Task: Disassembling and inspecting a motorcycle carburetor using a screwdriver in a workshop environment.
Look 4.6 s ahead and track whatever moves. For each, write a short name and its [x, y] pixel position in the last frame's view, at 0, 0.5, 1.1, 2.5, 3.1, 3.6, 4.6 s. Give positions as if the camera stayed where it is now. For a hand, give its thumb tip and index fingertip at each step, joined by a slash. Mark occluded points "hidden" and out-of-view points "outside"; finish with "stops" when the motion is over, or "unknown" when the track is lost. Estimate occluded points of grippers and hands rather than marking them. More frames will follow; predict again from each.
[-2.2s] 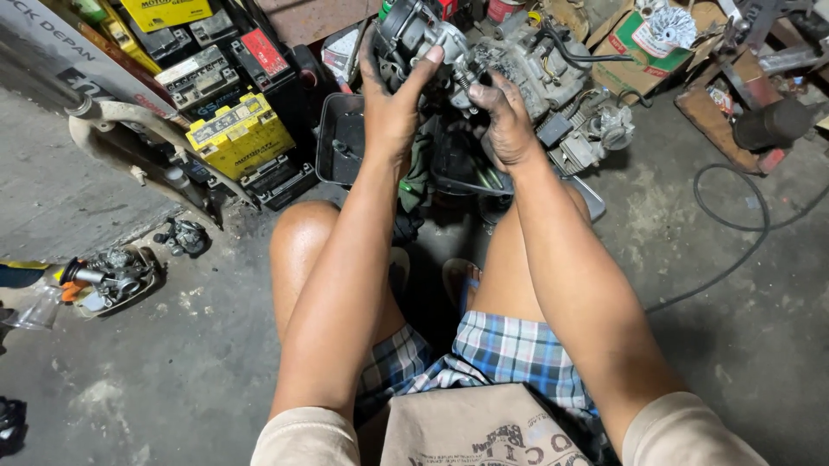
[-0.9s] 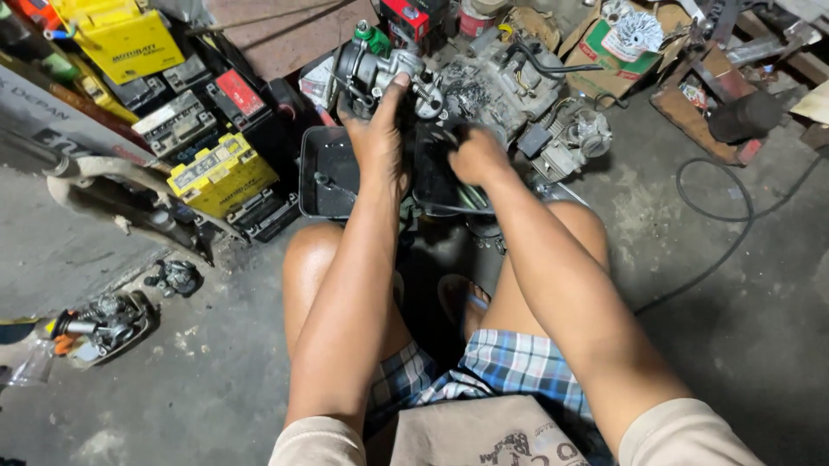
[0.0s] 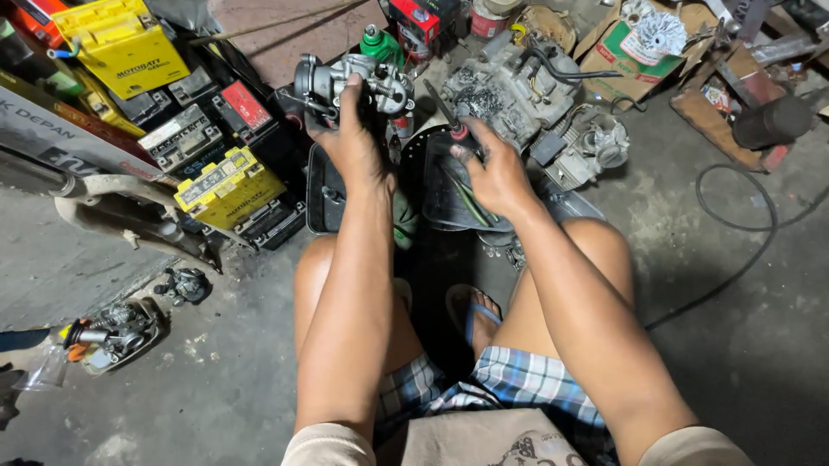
silver motorcycle carburetor: [352, 87] [335, 100] [334, 102] [324, 115] [322, 120] [328, 128] [324, 139]
screwdriver with black and red handle: [459, 131] [440, 141] [442, 171] [436, 169] [437, 151] stops
left hand: [355, 80]/[312, 95] [336, 95]/[297, 107] [360, 94]/[296, 106] [339, 103]/[286, 125] [332, 109]/[289, 140] [341, 124]/[294, 159] [334, 131]/[291, 168]
right hand: [456, 151]/[461, 116] [450, 162]/[442, 123] [451, 174]/[441, 176] [449, 176]/[442, 167] [480, 147]/[464, 143] [483, 129]/[478, 142] [492, 128]/[477, 145]

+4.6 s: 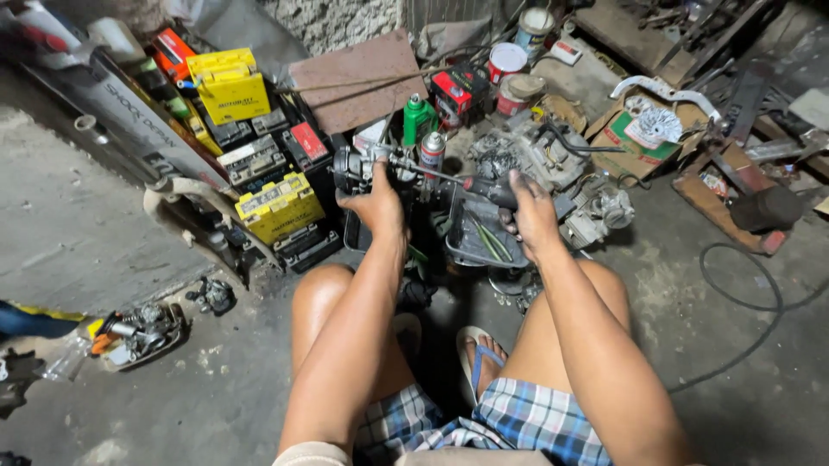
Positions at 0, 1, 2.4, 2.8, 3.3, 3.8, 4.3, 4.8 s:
left hand: [385, 160]/[341, 189] [380, 159]/[342, 187] [385, 155]/[350, 184] [395, 147]/[348, 177] [397, 159]/[348, 184] [399, 154]/[350, 179] stops
right hand: [514, 171]/[500, 185] [516, 171]/[513, 165] [510, 175]/[517, 165] [511, 176]/[514, 168] [502, 186]/[520, 162] [529, 167]/[513, 171] [510, 180]/[522, 164] [524, 172]/[520, 165]

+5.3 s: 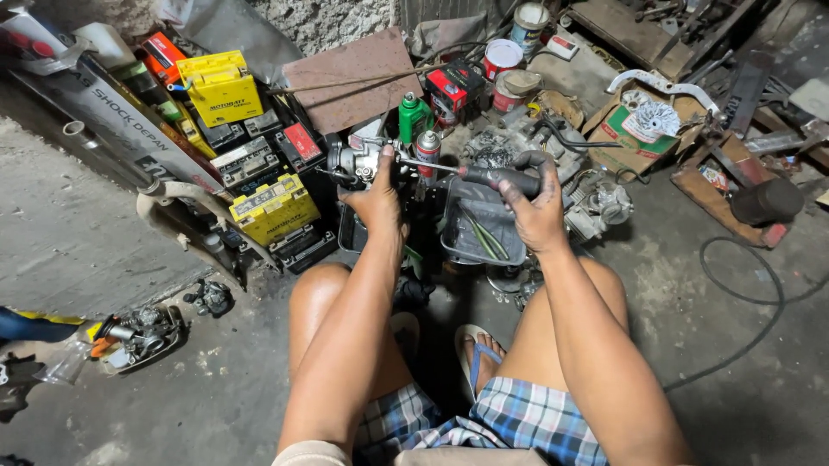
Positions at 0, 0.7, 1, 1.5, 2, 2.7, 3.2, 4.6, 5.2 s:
right hand: [501, 178]/[516, 159] [503, 176]/[517, 164] [499, 178]/[515, 162] [514, 166]/[516, 163] [496, 181]/[510, 167] [518, 171]/[507, 171] [501, 178]/[519, 158] [517, 169]/[512, 168] [517, 167]/[509, 170]

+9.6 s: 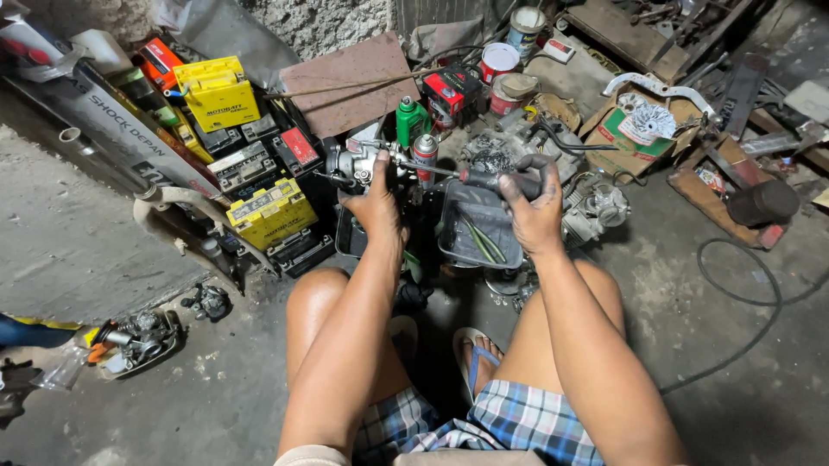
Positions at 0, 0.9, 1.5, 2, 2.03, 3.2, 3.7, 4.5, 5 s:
silver motorcycle carburetor: [365, 164] [363, 165] [365, 164] [369, 163] [370, 162] [377, 162] [387, 164] [389, 170] [381, 177]
screwdriver with black and red handle: [464, 175] [461, 174] [466, 176] [445, 177] [444, 177] hidden hidden hidden hidden
left hand: [390, 148]/[346, 180] [380, 152]/[339, 183] [382, 147]/[346, 181] [382, 142]/[346, 178] [382, 144]/[347, 179] [388, 153]/[349, 183] [411, 150]/[361, 182] [409, 155]/[356, 187] [402, 168]/[350, 199]
right hand: [503, 174]/[520, 163] [499, 178]/[510, 164] [510, 171]/[514, 166] [456, 207]/[460, 188] [455, 205]/[459, 188] [452, 210]/[469, 196] [424, 163]/[425, 158] [417, 171]/[427, 156] [416, 185]/[416, 170]

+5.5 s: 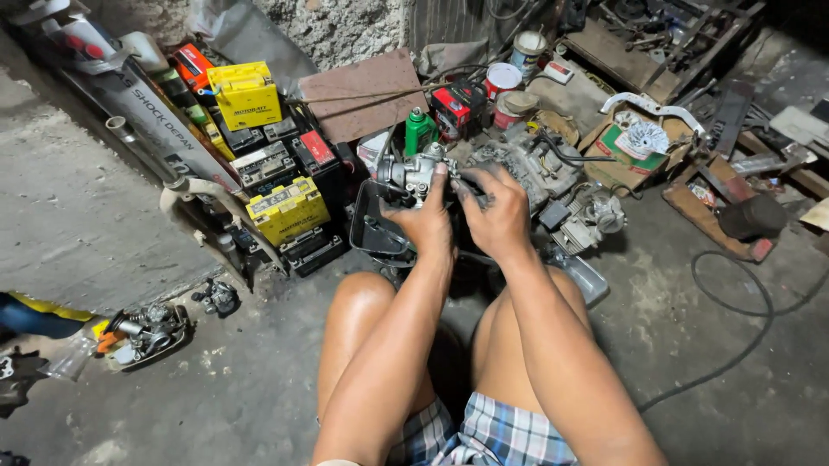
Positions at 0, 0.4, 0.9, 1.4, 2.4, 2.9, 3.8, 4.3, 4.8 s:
silver motorcycle carburetor: [417, 173] [431, 174] [429, 172] [407, 169] [416, 158] [420, 156] [427, 160] [424, 169] [422, 170]
left hand: [444, 169]/[383, 197] [459, 155]/[386, 181] [457, 157]/[396, 183] [417, 153]/[374, 181] [413, 154]/[384, 171] [418, 154]/[391, 173] [419, 164]/[390, 179] [413, 155]/[387, 180] [410, 156]/[387, 184]
right hand: [458, 185]/[460, 172] [469, 185]/[472, 174] [463, 186]/[471, 169] [443, 185]/[444, 172] [450, 176]/[452, 165] [454, 169]/[455, 159] [461, 175]/[465, 162] [501, 173]/[504, 166] [495, 215]/[498, 212]

